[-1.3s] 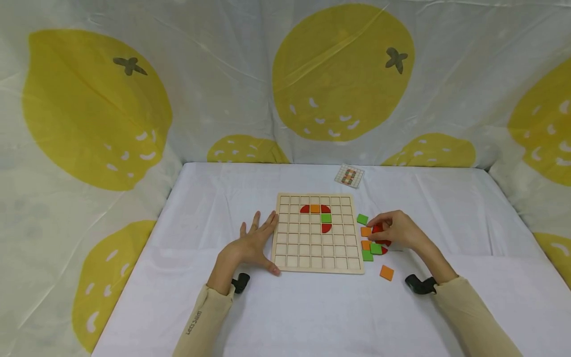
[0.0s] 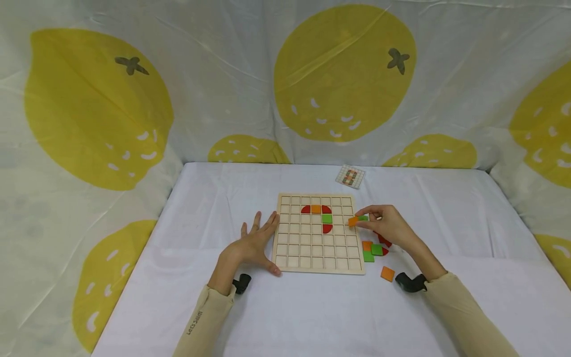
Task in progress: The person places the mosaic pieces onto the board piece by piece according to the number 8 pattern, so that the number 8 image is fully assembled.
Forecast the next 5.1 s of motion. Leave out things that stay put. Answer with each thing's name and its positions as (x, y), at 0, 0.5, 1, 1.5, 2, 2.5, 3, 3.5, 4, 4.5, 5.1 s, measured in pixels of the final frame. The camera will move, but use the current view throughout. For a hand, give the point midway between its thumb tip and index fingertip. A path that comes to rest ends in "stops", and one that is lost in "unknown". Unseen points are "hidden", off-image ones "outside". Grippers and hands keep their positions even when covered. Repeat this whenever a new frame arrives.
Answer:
orange square tile: (353, 222) (323, 225) (320, 227) stops
right hand: (347, 222) (318, 224) (315, 226) (314, 231) (311, 230) (309, 230) (337, 222) (370, 219) (376, 222) (376, 225) (385, 231)

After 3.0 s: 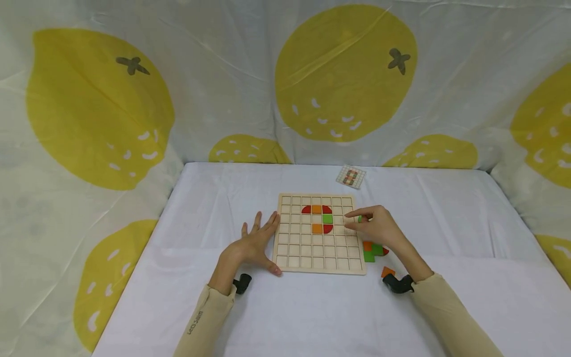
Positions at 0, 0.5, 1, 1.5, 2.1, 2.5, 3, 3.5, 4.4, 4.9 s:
red quarter-circle tile: (383, 224) (383, 224) (383, 224) (384, 226) (390, 228) (391, 230) (390, 230) (390, 226) (318, 228) (309, 229)
right hand: (338, 222) (371, 220) (377, 223) (376, 226) (385, 231) (384, 230) (384, 231) (383, 226) (312, 229) (302, 230)

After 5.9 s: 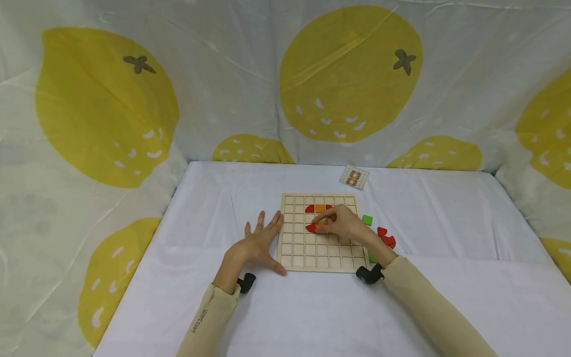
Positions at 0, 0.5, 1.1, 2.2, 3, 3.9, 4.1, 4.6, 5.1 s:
green square tile: (367, 220) (367, 220) (367, 220) (367, 220) (367, 222) (353, 218) (339, 218) (318, 217) (313, 217)
right hand: (305, 229) (304, 230) (306, 228) (364, 223) (362, 224) (349, 219) (334, 220) (313, 219) (308, 217)

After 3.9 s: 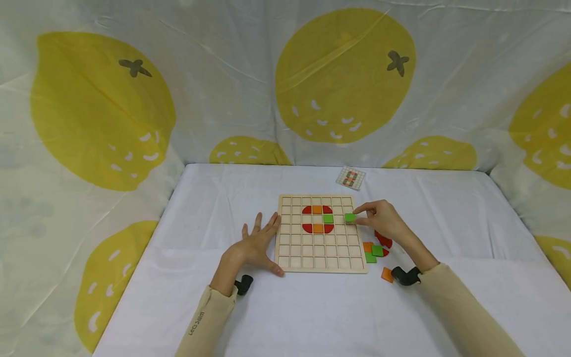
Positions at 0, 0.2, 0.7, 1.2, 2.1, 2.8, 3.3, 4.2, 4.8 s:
green square tile: (350, 218) (336, 218) (315, 218) (310, 218) stops
right hand: (345, 219) (331, 220) (310, 220) (305, 218) (303, 219) (311, 217) (353, 219) (367, 231) (367, 229)

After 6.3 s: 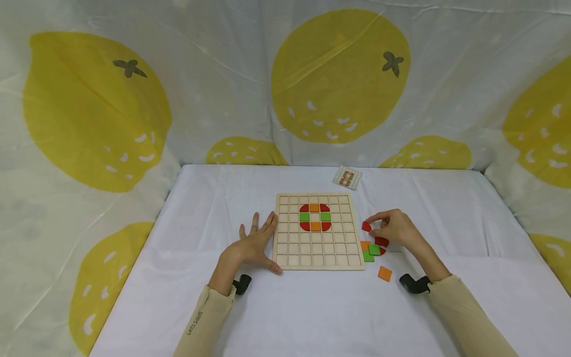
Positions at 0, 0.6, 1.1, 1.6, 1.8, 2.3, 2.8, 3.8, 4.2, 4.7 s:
red quarter-circle tile: (366, 226) (365, 226) (339, 233) (328, 238) stops
right hand: (360, 228) (359, 230) (333, 236) (322, 240) (321, 240) (320, 239) (331, 239) (360, 241) stops

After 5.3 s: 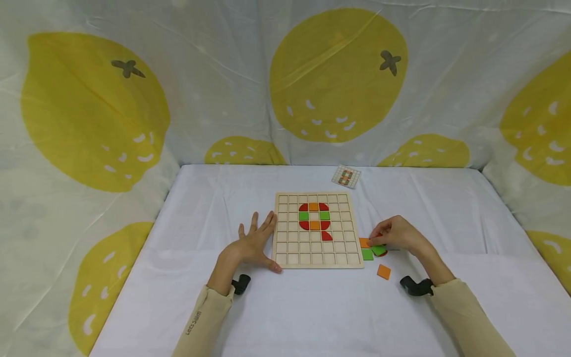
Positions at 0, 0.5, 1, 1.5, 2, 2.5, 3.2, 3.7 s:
orange square tile: (364, 242) (364, 236) (364, 231) (363, 227) (327, 235) (318, 235) stops
right hand: (362, 244) (361, 236) (359, 235) (358, 230) (324, 236) (313, 237) stops

